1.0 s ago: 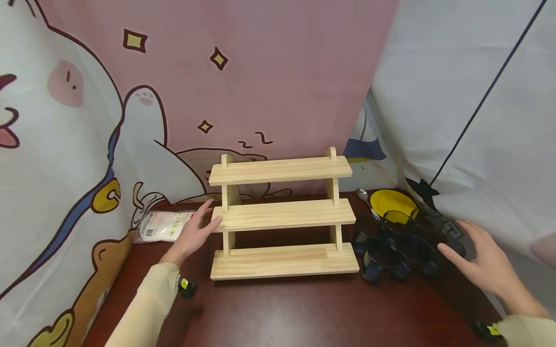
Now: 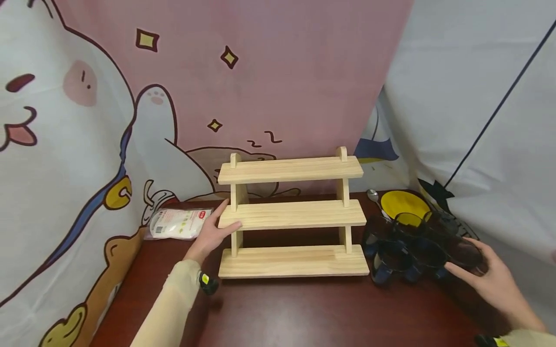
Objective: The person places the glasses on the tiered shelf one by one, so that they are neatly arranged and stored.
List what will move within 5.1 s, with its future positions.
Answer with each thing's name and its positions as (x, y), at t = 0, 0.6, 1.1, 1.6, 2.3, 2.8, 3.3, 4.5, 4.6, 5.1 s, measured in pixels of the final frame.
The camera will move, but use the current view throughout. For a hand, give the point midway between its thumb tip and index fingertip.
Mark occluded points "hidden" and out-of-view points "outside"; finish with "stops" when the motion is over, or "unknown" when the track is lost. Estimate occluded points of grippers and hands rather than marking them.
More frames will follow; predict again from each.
dark translucent glass: (457, 258) (464, 262) (498, 251) (453, 216) (348, 193) (302, 174) (287, 157) (267, 151) stops
right hand: (463, 250) (473, 252) (514, 240) (463, 201) (353, 179) (305, 163) (290, 145) (271, 136) stops

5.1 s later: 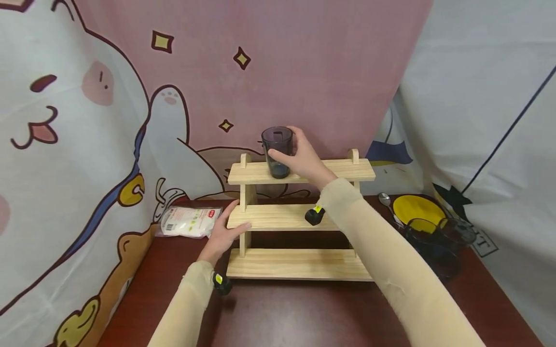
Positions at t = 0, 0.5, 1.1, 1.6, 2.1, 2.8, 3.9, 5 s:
dark translucent glass: (440, 268) (440, 268) (440, 268) (440, 268) (440, 268) (440, 268) (440, 269) (451, 274)
right hand: (285, 138) (299, 142) (335, 164) (377, 185) (415, 204) (456, 237) (442, 260) (451, 262)

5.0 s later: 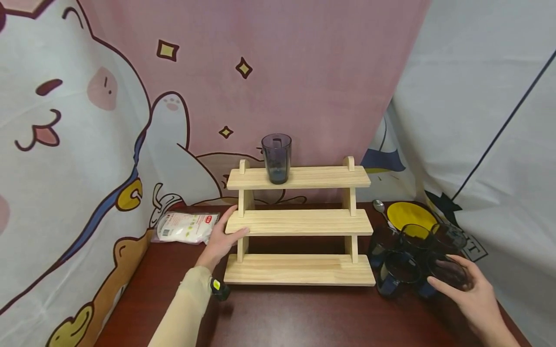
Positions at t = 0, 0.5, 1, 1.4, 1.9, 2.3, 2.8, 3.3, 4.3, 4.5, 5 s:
dark translucent glass: (444, 276) (450, 281) (461, 268) (457, 253) (426, 233) (394, 214) (365, 193) (343, 174) (325, 160) (321, 158) (319, 156)
right hand: (444, 265) (455, 264) (469, 251) (462, 237) (428, 214) (397, 199) (370, 178) (347, 160) (329, 141) (326, 140) (323, 138)

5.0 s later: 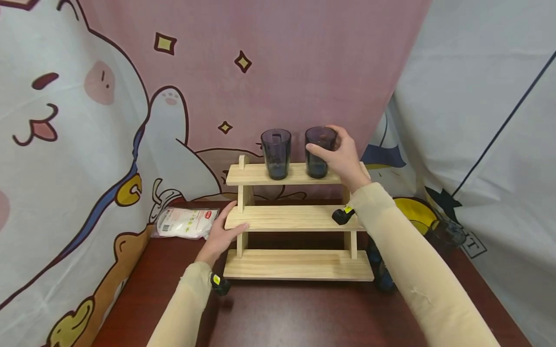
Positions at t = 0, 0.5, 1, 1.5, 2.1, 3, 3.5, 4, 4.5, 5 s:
right hand: (323, 134) (324, 134) (332, 140) (346, 152) (379, 177) (403, 238) (404, 257) (403, 262) stops

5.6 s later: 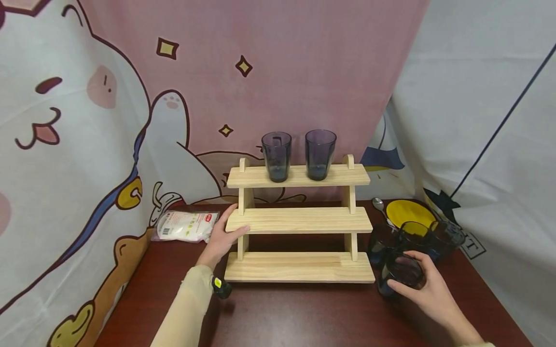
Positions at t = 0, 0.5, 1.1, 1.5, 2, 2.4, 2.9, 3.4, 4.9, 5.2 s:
dark translucent glass: (400, 277) (409, 278) (412, 271) (402, 259) (372, 244) (339, 227) (308, 211) (292, 208) (281, 204) (280, 203)
right hand: (403, 266) (412, 267) (415, 255) (404, 244) (374, 229) (341, 213) (310, 199) (294, 195) (281, 191) (280, 191)

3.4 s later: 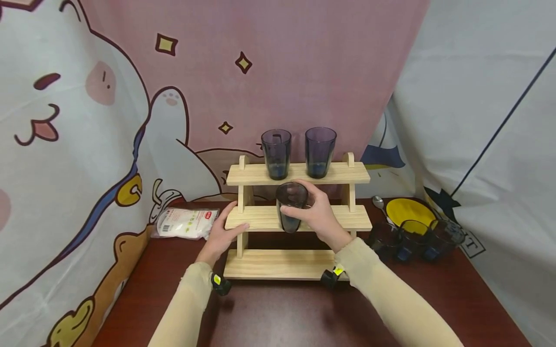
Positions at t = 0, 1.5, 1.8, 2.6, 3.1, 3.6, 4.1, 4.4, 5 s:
dark translucent glass: (292, 206) (280, 202) stops
right hand: (293, 193) (280, 189) (280, 189) (288, 192) (310, 205) (342, 216) (384, 214) (416, 213) (457, 220)

